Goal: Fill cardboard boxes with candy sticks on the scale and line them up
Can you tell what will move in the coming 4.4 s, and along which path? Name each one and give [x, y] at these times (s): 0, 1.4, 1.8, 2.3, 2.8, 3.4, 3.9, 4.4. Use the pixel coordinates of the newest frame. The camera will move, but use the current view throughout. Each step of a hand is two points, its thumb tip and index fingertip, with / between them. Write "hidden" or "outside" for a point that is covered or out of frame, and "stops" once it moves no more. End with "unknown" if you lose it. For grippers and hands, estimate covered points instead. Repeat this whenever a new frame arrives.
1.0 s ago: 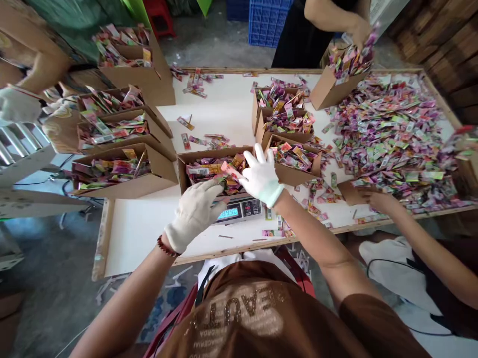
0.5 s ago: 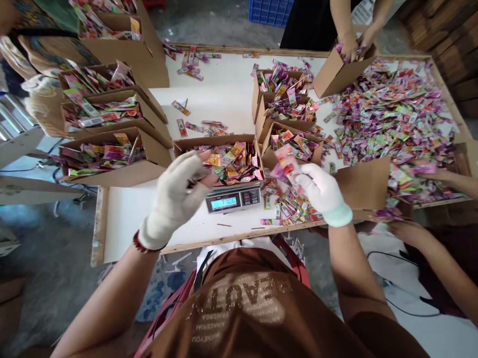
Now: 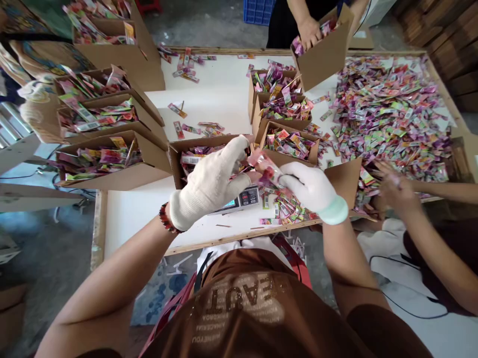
cardboard box of candy sticks: [209, 162] [109, 188] [102, 187] stops
cardboard box of candy sticks: [289, 146] [253, 140] [216, 159] stops
green candy stick packet: hidden hidden hidden hidden hidden hidden [283, 134] [295, 161]
left hand: [251, 172]/[248, 153] [117, 199]/[125, 196] [121, 203]/[107, 193] [159, 235]/[154, 229] [182, 217]/[180, 209] [173, 234]/[171, 227] [169, 202]/[168, 194] [209, 163]/[211, 159]
right hand: [283, 177]/[278, 179] [266, 165]/[267, 164] [250, 171]/[246, 161] unknown

